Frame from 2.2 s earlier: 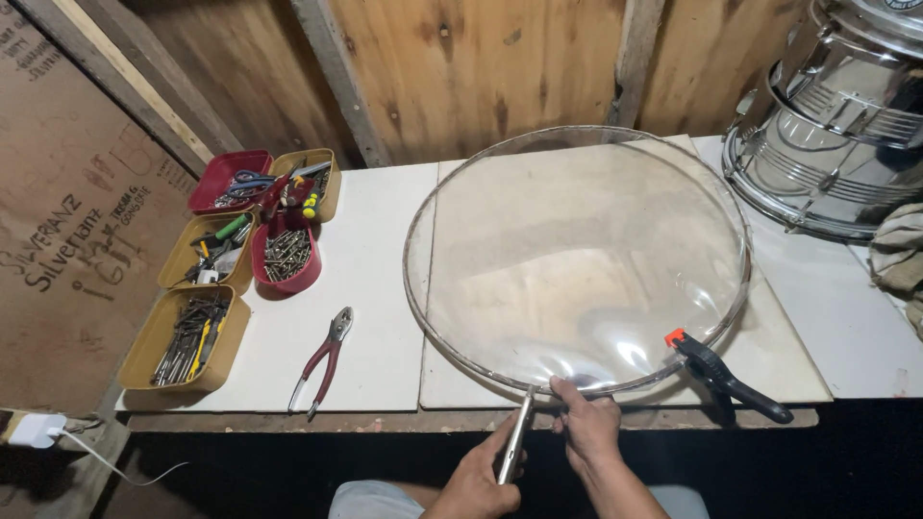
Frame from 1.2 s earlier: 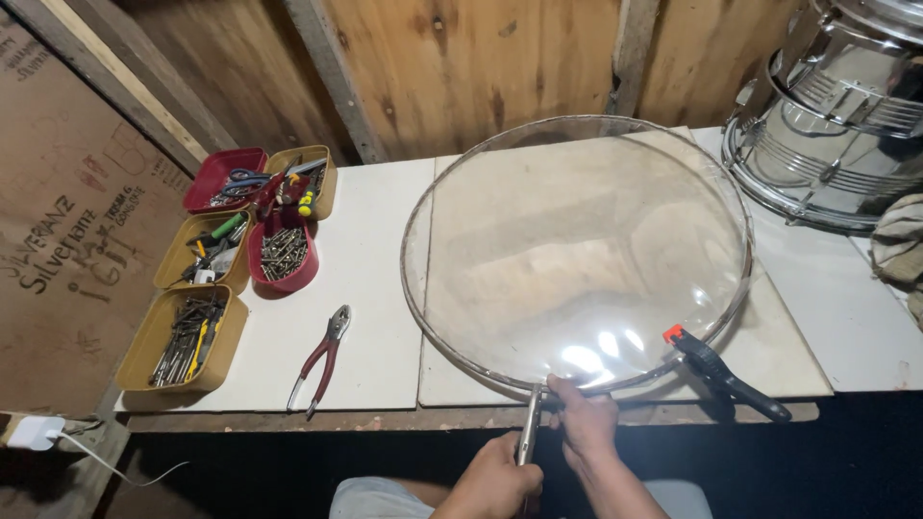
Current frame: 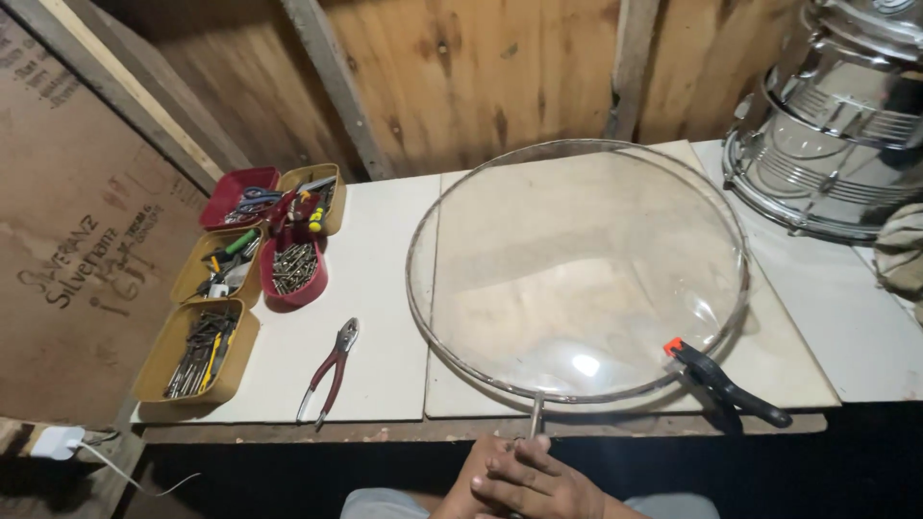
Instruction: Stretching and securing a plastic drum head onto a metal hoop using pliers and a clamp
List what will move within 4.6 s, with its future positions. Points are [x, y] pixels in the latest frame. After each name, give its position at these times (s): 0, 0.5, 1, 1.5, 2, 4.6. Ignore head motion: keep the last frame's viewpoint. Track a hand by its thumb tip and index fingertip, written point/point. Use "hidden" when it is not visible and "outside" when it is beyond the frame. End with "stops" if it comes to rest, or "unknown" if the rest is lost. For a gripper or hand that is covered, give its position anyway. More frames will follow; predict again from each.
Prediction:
clear plastic drum head on metal hoop with clamp: [577, 270] [573, 270] [578, 284] [581, 287] [591, 300] [584, 298]
silver locking pliers: [535, 428] [535, 424] [533, 439] [540, 443] [554, 463] [539, 459]
red-handled pliers: [332, 366] [335, 366] [365, 395] [462, 461] [469, 459] [491, 462]
left hand: [528, 448]/[518, 463] [360, 380]/[331, 368] [387, 411]/[381, 419] [469, 508]/[486, 484] [475, 490]/[487, 485] [496, 495]/[509, 476]
right hand: [508, 517]/[484, 483] [506, 494]/[488, 470] [515, 494]/[509, 507] [518, 503]/outside [542, 512]/[528, 511] outside

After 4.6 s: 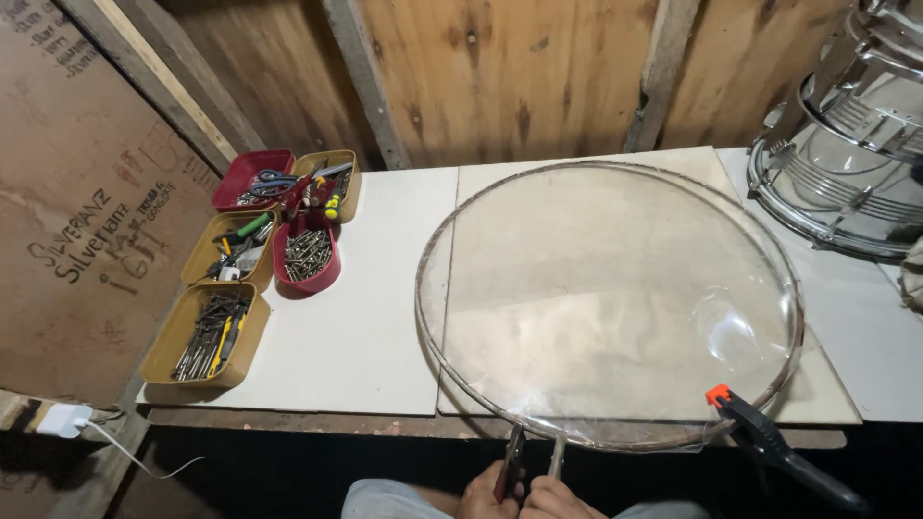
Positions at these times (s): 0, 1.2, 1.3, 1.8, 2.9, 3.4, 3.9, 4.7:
red-handled pliers: [509, 464] [511, 468] [512, 470] [526, 470] [474, 460] [467, 459] [474, 463] [472, 450]
left hand: [508, 496]/[522, 477] [513, 496]/[517, 490] [510, 499]/[516, 491] [531, 482]/[537, 468] [470, 504]/[471, 499] [463, 511]/[453, 510] [469, 507]/[464, 510] [456, 496]/[453, 495]

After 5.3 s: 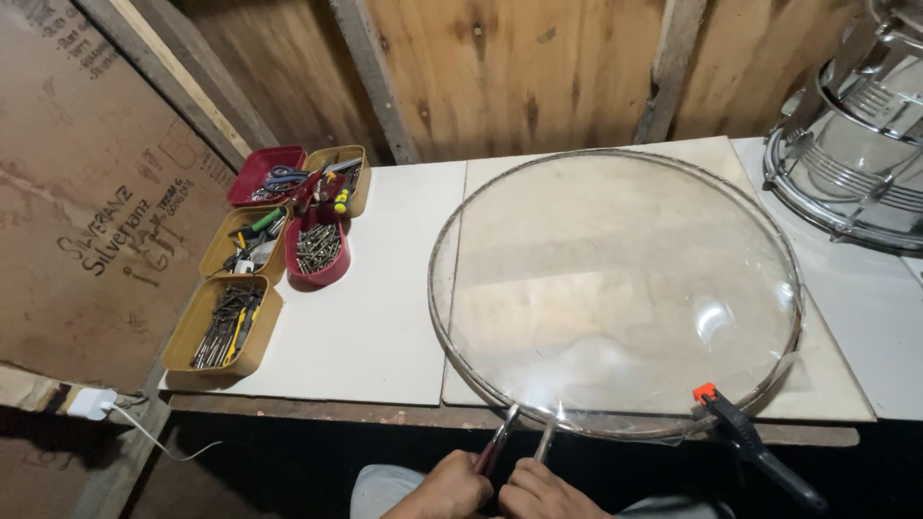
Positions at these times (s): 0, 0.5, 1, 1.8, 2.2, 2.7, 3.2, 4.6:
red-handled pliers: [493, 447] [490, 444] [507, 449] [519, 454] [517, 456] [518, 456] [510, 451] [483, 435]
left hand: [483, 495]/[482, 492] [480, 481]/[477, 488] [499, 487]/[496, 493] [509, 496]/[502, 505] [516, 497]/[509, 503] [508, 498]/[499, 501] [503, 483]/[503, 497] [466, 467]/[467, 480]
right hand: [499, 509]/[514, 513] [495, 509]/[518, 504] [493, 508]/[519, 503] [499, 508]/[523, 504] [505, 502]/[522, 507] [502, 508]/[502, 498] [498, 508]/[520, 505] [507, 493]/[524, 511]

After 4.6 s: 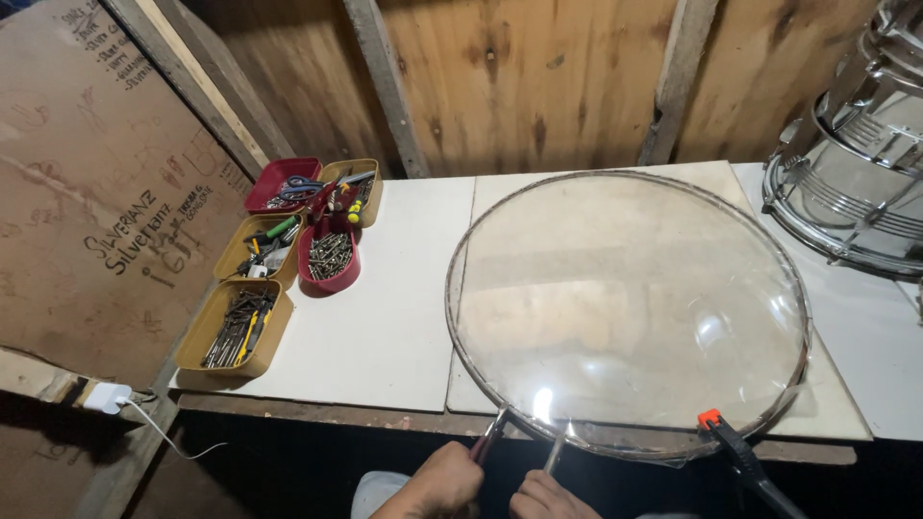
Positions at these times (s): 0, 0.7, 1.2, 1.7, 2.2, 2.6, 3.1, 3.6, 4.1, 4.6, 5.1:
clear plastic drum head on metal hoop with clamp: [627, 313] [600, 307] [598, 298] [604, 295] [604, 295] [605, 292] [610, 271] [618, 260] [618, 266] [617, 273] [609, 282]
silver locking pliers: [552, 460] [528, 442] [498, 455] [537, 431] [432, 402] [428, 431] [517, 460] [547, 447] [557, 451] stops
red-handled pliers: [485, 444] [408, 364] [403, 370] stops
left hand: [467, 478]/[467, 491] [418, 386]/[403, 362] [487, 407]/[520, 420] [528, 425]/[528, 443] [381, 416]/[462, 389] [435, 491]/[446, 429] [529, 517]/[527, 443] [547, 516]/[563, 436] [559, 517]/[567, 433] [563, 510]/[584, 441] [565, 512]/[578, 440]
right hand: [507, 503]/outside [480, 492]/[499, 495] [487, 503]/[468, 468] [524, 510]/[552, 452] [600, 430]/[598, 438] [585, 412]/[587, 411] [574, 378]/[585, 393] [574, 372]/[584, 393] [578, 378]/[585, 398] [580, 382]/[589, 403] [582, 394]/[593, 414]

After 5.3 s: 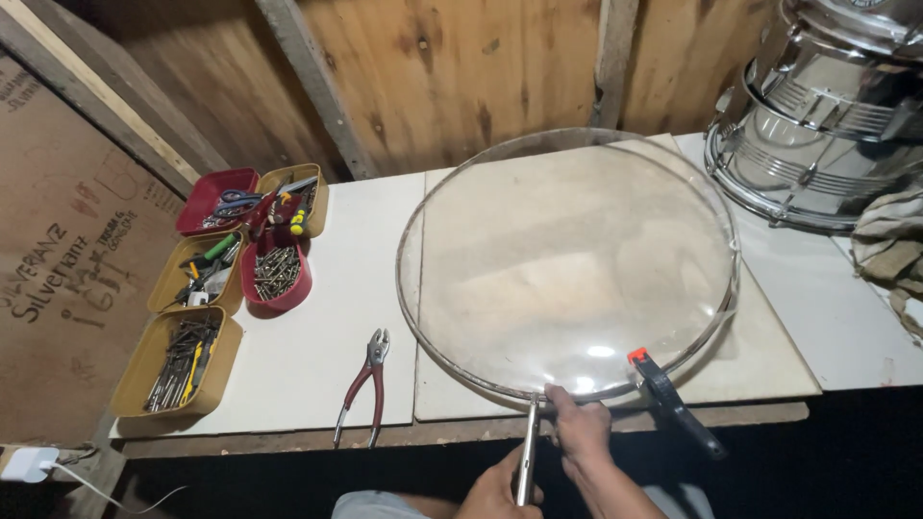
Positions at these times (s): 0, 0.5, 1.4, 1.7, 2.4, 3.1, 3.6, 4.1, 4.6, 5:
clear plastic drum head on metal hoop with clamp: [567, 264] [568, 267] [563, 275] [560, 279] [544, 289] [533, 300] [548, 299] stops
silver locking pliers: [528, 453] [527, 451] [528, 443] [511, 437] [501, 455] [482, 445] [490, 450] stops
red-handled pliers: [366, 381] [366, 381] [366, 381] [366, 381] [368, 380] [437, 455] [446, 455] [441, 457] [456, 456] [458, 462]
left hand: [539, 510]/[545, 439] [537, 507]/[552, 450] [537, 481]/[526, 487] [507, 471]/[513, 485] [402, 402]/[364, 373] [448, 502]/[457, 468] [447, 500]/[464, 466] [450, 495]/[454, 453] [461, 474]/[471, 485] [467, 470]/[480, 481]
right hand: [548, 383]/[557, 411] [548, 384]/[562, 419] [546, 509]/[530, 500] outside/[453, 517] outside outside outside [446, 515]/outside outside outside

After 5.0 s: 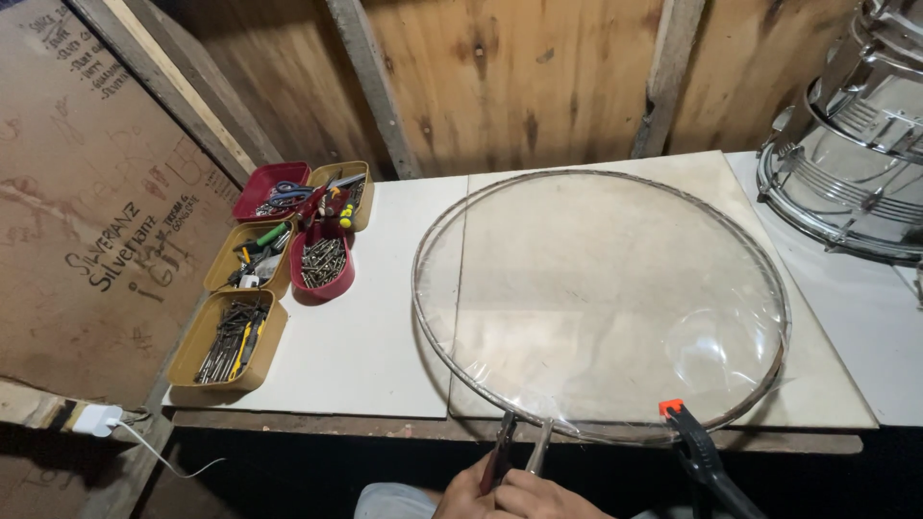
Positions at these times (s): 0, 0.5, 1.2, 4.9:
left hand: [508, 464]/[520, 476] [494, 487]/[496, 487] [509, 487]/[500, 448] outside/[492, 512]
right hand: [496, 513]/[484, 515] outside outside unknown

